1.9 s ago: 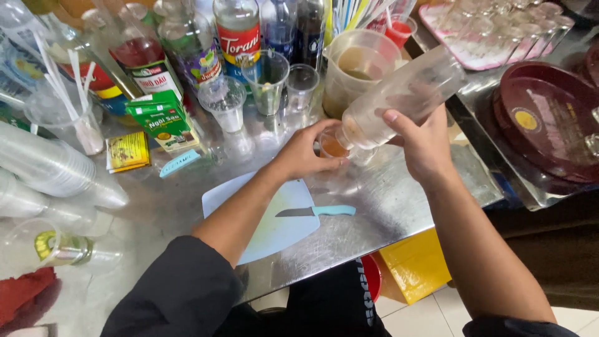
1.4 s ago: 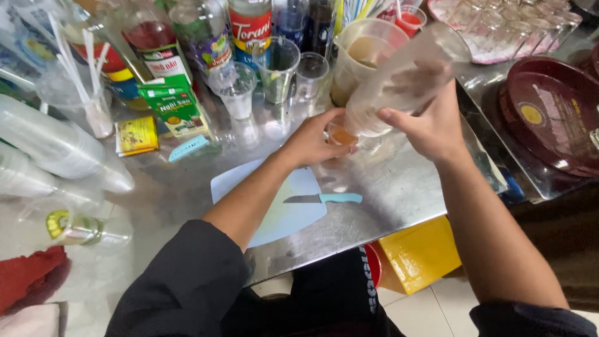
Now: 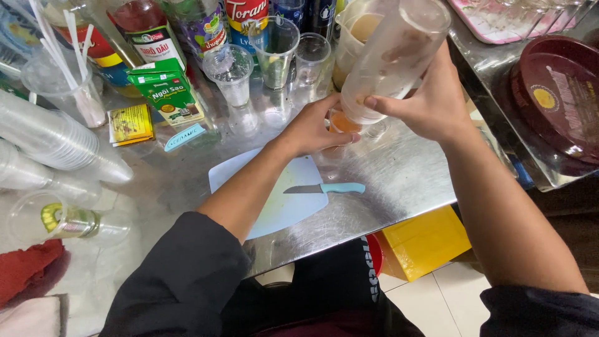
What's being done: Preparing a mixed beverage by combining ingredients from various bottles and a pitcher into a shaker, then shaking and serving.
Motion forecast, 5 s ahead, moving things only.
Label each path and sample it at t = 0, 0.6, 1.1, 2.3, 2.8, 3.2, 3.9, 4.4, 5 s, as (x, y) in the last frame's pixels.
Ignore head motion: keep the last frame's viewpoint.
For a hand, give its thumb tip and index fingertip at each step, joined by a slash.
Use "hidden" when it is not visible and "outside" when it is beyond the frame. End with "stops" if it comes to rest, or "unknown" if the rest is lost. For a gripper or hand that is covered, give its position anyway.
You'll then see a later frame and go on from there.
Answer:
clear plastic shaker body: (404, 42) (450, 46) (453, 50) (437, 98) (400, 149) (330, 117) (322, 92) (295, 122) (381, 174)
clear domed shaker strainer lid: (363, 98) (383, 94) (383, 93) (427, 46) (445, 105) (398, 81) (368, 63) (307, 85) (404, 147)
small clear shaker cap: (374, 129) (374, 129) (374, 129) (374, 129) (374, 129) (374, 129) (374, 129) (387, 148) hidden
left hand: (359, 138)/(355, 99) (364, 139)/(352, 99) (366, 124)/(346, 69) (445, 94)/(401, 35) (441, 162)/(409, 123) (369, 144)/(357, 96) (339, 119)/(335, 54) (318, 147)/(290, 83) (397, 199)/(383, 139)
right hand: (365, 97)/(405, 30) (408, 79)/(423, 48) (423, 71)/(429, 52) (454, 128)/(444, 103) (449, 106)/(452, 68) (375, 90)/(409, 52) (401, 94)/(401, 32) (374, 159)/(384, 135) (374, 171)/(408, 122)

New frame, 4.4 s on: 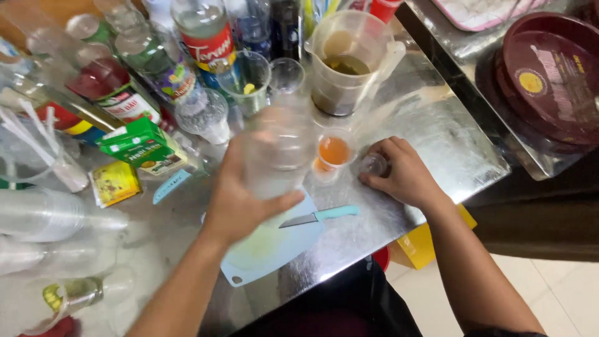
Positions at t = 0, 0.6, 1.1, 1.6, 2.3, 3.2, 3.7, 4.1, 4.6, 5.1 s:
clear plastic shaker body: (274, 178) (367, 218) (367, 223) (336, 196) (259, 133) (253, 130) stops
clear domed shaker strainer lid: (281, 136) (388, 187) (392, 166) (359, 129) (353, 123) (342, 133) (338, 122) (332, 112) stops
left hand: (301, 198)/(264, 133) (388, 238)/(367, 177) (393, 235)/(385, 180) (356, 201)/(365, 161) (284, 165)/(247, 107) (305, 165)/(286, 134) (360, 135)/(320, 91) (333, 108)/(307, 86) (326, 97)/(313, 85) (335, 105)/(318, 89)
right hand: (363, 179)/(370, 152) (360, 219)/(389, 161) (375, 195)/(383, 143) (360, 156)/(345, 108) (334, 159)/(357, 97) (319, 168)/(352, 103) (317, 175)/(356, 91) (356, 163)/(386, 90) (351, 147)/(348, 129) (340, 149)/(338, 123)

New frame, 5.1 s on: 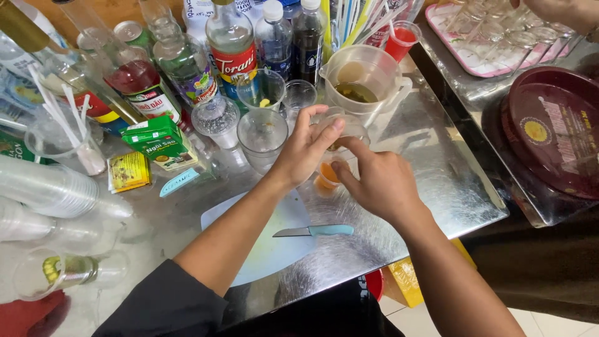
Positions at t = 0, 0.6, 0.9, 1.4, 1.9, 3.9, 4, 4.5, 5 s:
clear domed shaker strainer lid: (340, 131) (344, 132) (345, 135) (331, 138) (326, 141) (340, 126) (337, 127) (348, 128) (357, 129)
white plastic spoon: hidden hidden hidden hidden hidden hidden hidden (365, 148) (370, 161)
left hand: (339, 126)/(327, 111) (347, 132)/(331, 108) (348, 140)/(331, 106) (339, 150)/(321, 112) (334, 161)/(322, 110) (324, 121)/(332, 102) (329, 121)/(326, 102) (335, 113)/(335, 100) (346, 122)/(339, 101)
right hand: (341, 168)/(342, 144) (338, 179)/(346, 152) (339, 180)/(344, 150) (412, 169)/(413, 164) (262, 78)/(260, 60) unknown

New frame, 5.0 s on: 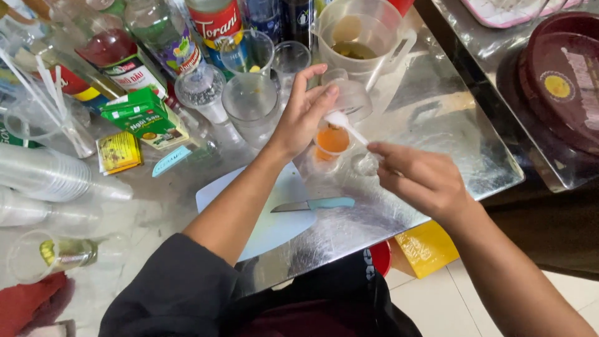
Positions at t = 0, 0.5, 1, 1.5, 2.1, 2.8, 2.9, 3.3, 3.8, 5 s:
clear domed shaker strainer lid: (343, 98) (344, 100) (344, 95) (346, 91) (339, 75) (230, 71) (230, 70) (239, 79) (247, 82) (244, 86)
white plastic spoon: (356, 134) (379, 135) (369, 140) (389, 130) (417, 127) (343, 97) (302, 92) (339, 64) (350, 91) (213, 205)
left hand: (330, 90)/(323, 68) (333, 94)/(324, 65) (331, 91)/(325, 64) (333, 90)/(324, 59) (311, 68)/(312, 55) (244, 87)/(192, 29) (242, 86)/(197, 35) (263, 108)/(223, 43) (268, 105)/(245, 47) (245, 209)/(258, 210)
right hand: (378, 167)/(381, 177) (402, 155)/(404, 169) (402, 160)/(416, 174) (426, 156)/(440, 170) (452, 149)/(461, 152) (412, 108)/(425, 109) (383, 90)/(397, 89) (431, 43)/(441, 38) (432, 76)/(442, 71) (269, 231)/(279, 237)

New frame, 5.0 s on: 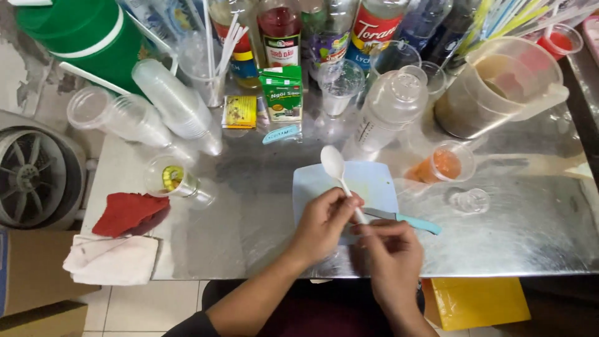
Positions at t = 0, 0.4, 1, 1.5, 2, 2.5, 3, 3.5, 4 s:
small clear shaker cap: (469, 200) (469, 200) (480, 196) (451, 96) (410, 72) (415, 71) stops
plastic cup of orange drink: (443, 166) (443, 166) (443, 166) (443, 166) (443, 166) (443, 166) (465, 148) (534, 70) (388, 146)
white plastic spoon: (345, 187) (301, 179) (297, 181) (285, 187) stops
left hand: (354, 200)/(361, 206) (292, 190)/(291, 188) (292, 185)/(290, 166) (422, 127)/(384, 60) (414, 120)/(389, 68) (423, 140)/(378, 80) (441, 182)/(437, 124) (505, 145)/(496, 68) (392, 186)/(382, 129)
right hand: (363, 228)/(372, 237) (446, 222)/(450, 224) (464, 202)/(498, 177) (441, 116)/(461, 68) (412, 86)/(406, 51) (442, 185)/(470, 118) (467, 170)/(499, 91) outside (386, 195)/(428, 74)

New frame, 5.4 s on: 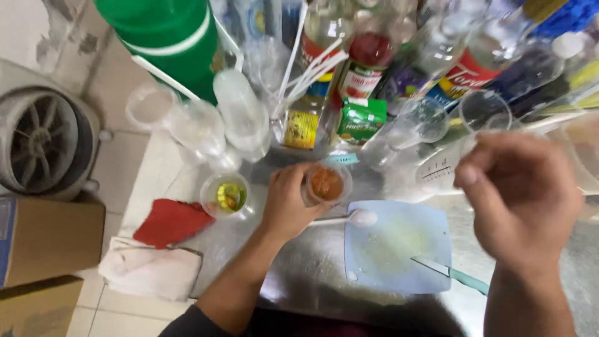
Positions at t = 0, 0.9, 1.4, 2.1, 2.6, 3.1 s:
plastic cup of orange drink: (326, 184) (311, 176) (311, 179) (357, 205) (536, 282) outside
white drinking straw: (292, 56) (282, 70) (275, 64) (430, 208) outside outside
left hand: (336, 205)/(316, 168) (324, 197)/(297, 155) (323, 200)/(302, 158) (370, 230)/(350, 173) (544, 322)/(544, 248) outside
right hand: (458, 168)/(483, 145) (314, 26)/(285, 3) (306, 30)/(289, 19) (463, 160)/(468, 157) outside outside

